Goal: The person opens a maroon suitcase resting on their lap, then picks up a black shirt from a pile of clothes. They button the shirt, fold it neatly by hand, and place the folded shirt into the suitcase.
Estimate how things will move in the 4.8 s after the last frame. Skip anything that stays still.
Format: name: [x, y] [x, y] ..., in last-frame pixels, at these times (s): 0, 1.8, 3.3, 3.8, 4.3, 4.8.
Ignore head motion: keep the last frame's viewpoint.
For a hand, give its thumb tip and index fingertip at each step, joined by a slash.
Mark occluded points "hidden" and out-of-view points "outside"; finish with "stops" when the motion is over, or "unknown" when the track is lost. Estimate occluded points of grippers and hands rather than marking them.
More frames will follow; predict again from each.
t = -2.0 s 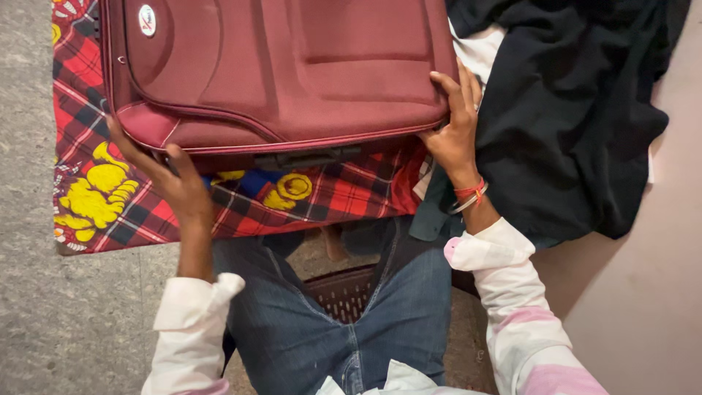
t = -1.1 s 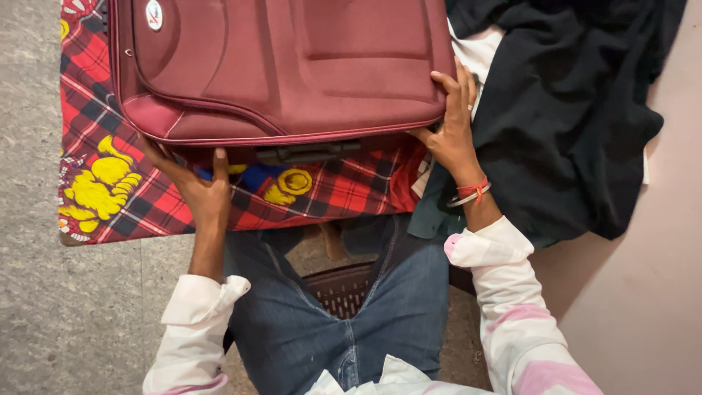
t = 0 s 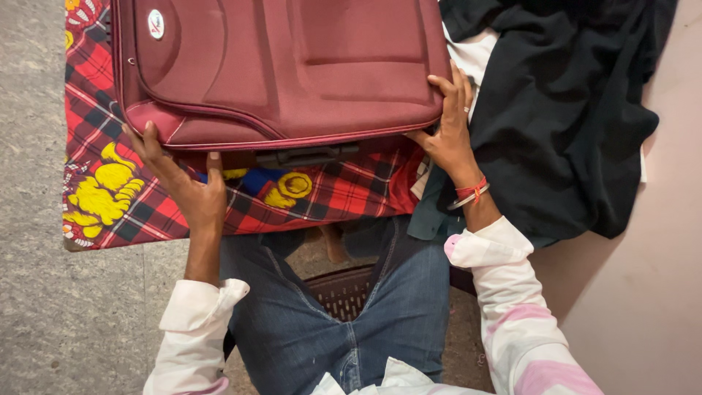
maroon suitcase: [283, 70] [283, 14] [279, 29] [284, 25] [304, 56] [300, 106]
left hand: [218, 146]/[151, 128] outside outside [175, 66]/[166, 48] [235, 134]/[204, 111] [287, 235]/[279, 192]
right hand: [394, 132]/[432, 76] outside unknown

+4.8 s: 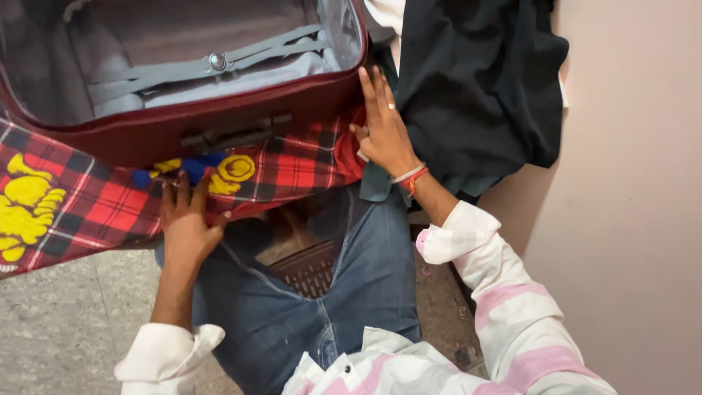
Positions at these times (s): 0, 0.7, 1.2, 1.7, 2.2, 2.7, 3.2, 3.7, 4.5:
black polo shirt: [480, 72] [480, 72] [480, 83] [460, 97] [429, 139] [372, 193] [314, 256] [317, 280] [297, 278]
left hand: [225, 216]/[204, 173] [235, 243]/[213, 201] [251, 228]/[241, 203] [280, 224]/[278, 193] [351, 174]/[364, 130] [303, 194]/[299, 170] [219, 284]/[229, 252] [239, 303]/[237, 282] [146, 252]/[154, 248]
right hand: [352, 130]/[361, 72] [392, 123]/[414, 81] [418, 106]/[423, 95] [403, 134]/[401, 130] [369, 231]/[365, 226] [367, 258]/[360, 256] [364, 274]/[359, 269] [355, 241]/[353, 217] [379, 231]/[375, 220]

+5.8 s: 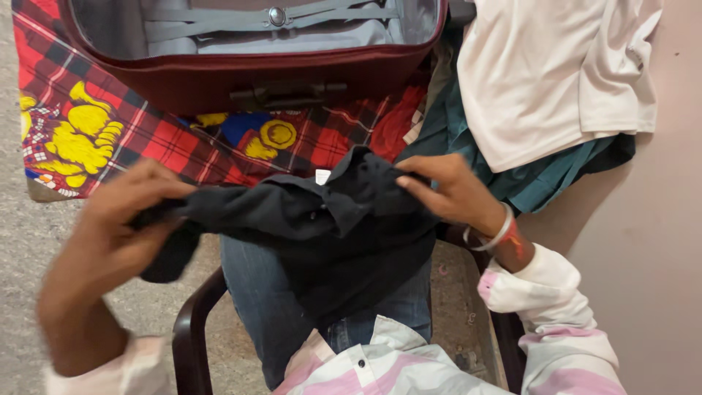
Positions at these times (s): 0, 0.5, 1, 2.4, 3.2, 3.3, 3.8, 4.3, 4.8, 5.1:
black polo shirt: [329, 230] [331, 145] [335, 160] [334, 201] [325, 224] [326, 225] [325, 230] stops
left hand: [181, 216]/[192, 191] [176, 93]/[147, 67] [317, 248]/[296, 218] [277, 220]/[256, 188] [218, 158]/[198, 149] [237, 164]/[217, 149] [307, 189]/[302, 176] [299, 183]/[298, 170] [307, 168]/[303, 154] [306, 168]/[303, 163]
right hand: [402, 180]/[399, 168] [418, 60]/[439, 17] [412, 228]/[431, 193] [386, 179]/[405, 136] [360, 129]/[369, 109] [353, 141]/[363, 115] [317, 184]/[328, 177] [316, 175]/[321, 171] [327, 173]/[330, 171] [325, 172]/[328, 171]

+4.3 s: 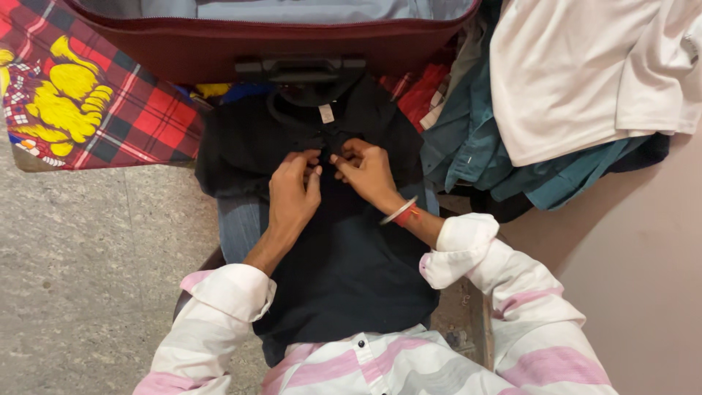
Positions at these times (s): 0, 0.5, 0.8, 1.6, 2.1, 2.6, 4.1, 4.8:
left hand: [317, 165]/[316, 151] [326, 150]/[323, 134] [325, 149]/[322, 143] [327, 163]/[324, 161] [324, 161]/[325, 160] [325, 164]/[326, 159] [330, 168]/[329, 162] [332, 171]/[329, 167]
right hand: [333, 157]/[338, 152] [345, 155]/[348, 154] [344, 154]/[346, 152] [339, 158]/[339, 154] [341, 163]/[340, 165] [342, 166]/[339, 168] [336, 170]/[339, 169] [339, 171]/[342, 168]

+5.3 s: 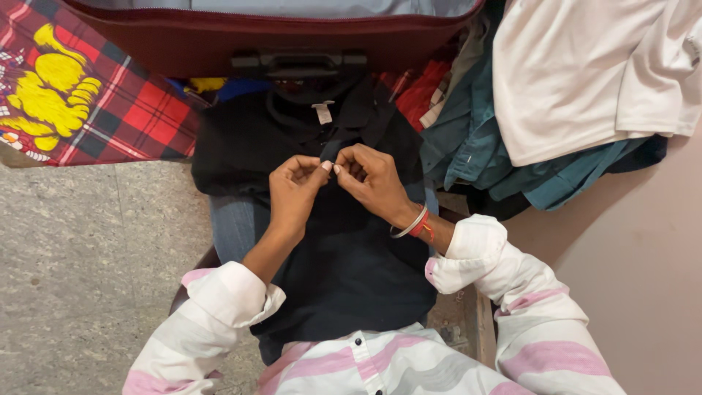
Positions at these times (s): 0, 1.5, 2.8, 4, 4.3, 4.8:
left hand: [329, 164]/[327, 164] [330, 166]/[325, 158] [322, 155]/[323, 141] [310, 171]/[319, 151] [311, 171]/[319, 154] [319, 159]/[320, 155]
right hand: [337, 169]/[340, 165] [345, 163]/[343, 156] [350, 150]/[346, 152] [342, 164]/[347, 161] [343, 162]/[341, 163] [342, 164]/[342, 167]

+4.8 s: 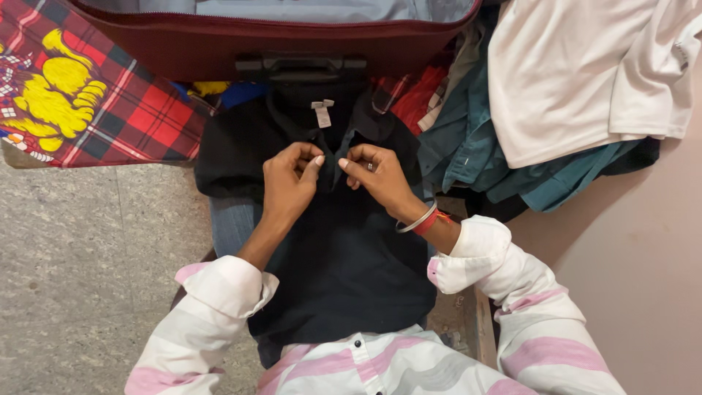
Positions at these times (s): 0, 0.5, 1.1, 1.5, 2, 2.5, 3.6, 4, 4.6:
left hand: [319, 156]/[320, 152] [321, 160]/[322, 155] [319, 158]/[321, 155] [324, 161]/[326, 157] [337, 170]/[328, 152] [323, 164]/[323, 158] stops
right hand: [342, 162]/[342, 164] [340, 165]/[337, 165] [338, 170]/[337, 170] [338, 168]/[337, 167] [345, 166]/[338, 165] [338, 169]/[332, 164] stops

